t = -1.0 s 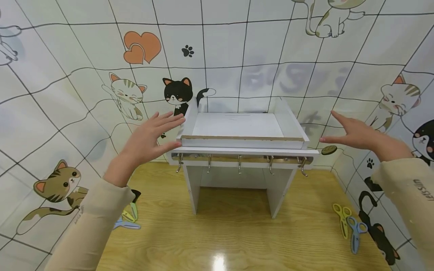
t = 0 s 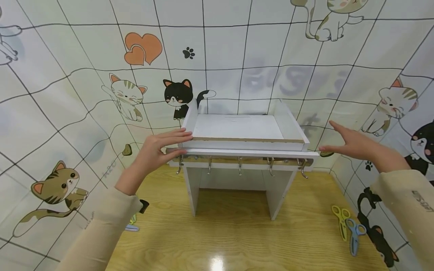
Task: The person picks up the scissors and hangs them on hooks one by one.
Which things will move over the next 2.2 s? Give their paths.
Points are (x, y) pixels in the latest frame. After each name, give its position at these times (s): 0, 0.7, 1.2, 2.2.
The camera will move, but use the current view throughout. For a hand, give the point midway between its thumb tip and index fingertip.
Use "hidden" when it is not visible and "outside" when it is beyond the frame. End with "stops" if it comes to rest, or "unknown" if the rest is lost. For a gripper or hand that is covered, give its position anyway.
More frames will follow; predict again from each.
right hand: (328, 134) (340, 154) (347, 175) (357, 209)

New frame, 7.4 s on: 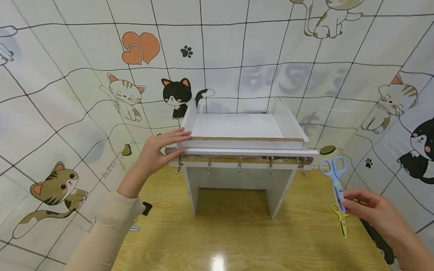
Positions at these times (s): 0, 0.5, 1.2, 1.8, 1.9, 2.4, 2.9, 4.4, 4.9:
blue scissors: (336, 181) (316, 188) (305, 192) (302, 189) (301, 190) (295, 183) stops
right hand: (343, 200) (329, 205) (320, 206) (312, 204) (312, 204) (317, 204) (334, 205) unknown

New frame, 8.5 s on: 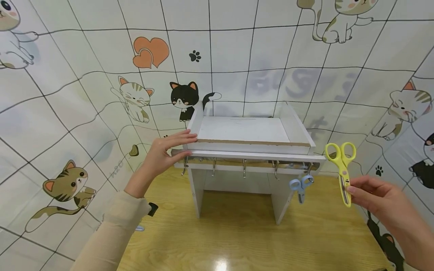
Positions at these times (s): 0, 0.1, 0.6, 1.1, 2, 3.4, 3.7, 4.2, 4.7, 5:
yellow scissors: (342, 170) (337, 171) (310, 184) (289, 189) (277, 194) (271, 187) stops
left hand: (196, 147) (196, 147) (196, 147) (196, 146) (196, 146) (197, 145) (196, 146) (196, 147) (196, 147) (183, 144)
right hand: (347, 188) (344, 190) (320, 200) (301, 206) (291, 208) (338, 163) (319, 152) (308, 156) stops

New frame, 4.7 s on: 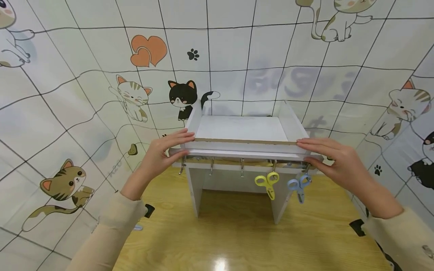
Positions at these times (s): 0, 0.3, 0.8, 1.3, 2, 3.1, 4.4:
left hand: (194, 146) (181, 144) (148, 162) (133, 187) (132, 218) (131, 216) (136, 222)

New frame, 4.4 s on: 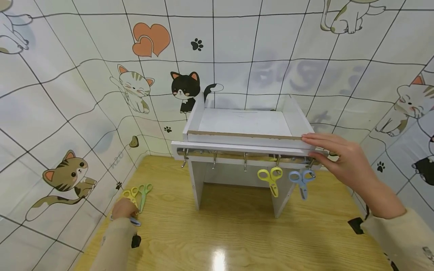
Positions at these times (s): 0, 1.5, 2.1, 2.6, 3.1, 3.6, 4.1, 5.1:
yellow scissors: (132, 198) (142, 146) (174, 153) (229, 179) (238, 186) (242, 179) stops
left hand: (138, 214) (154, 167) (186, 182) (232, 205) (241, 207) (235, 203) (198, 193) (144, 189)

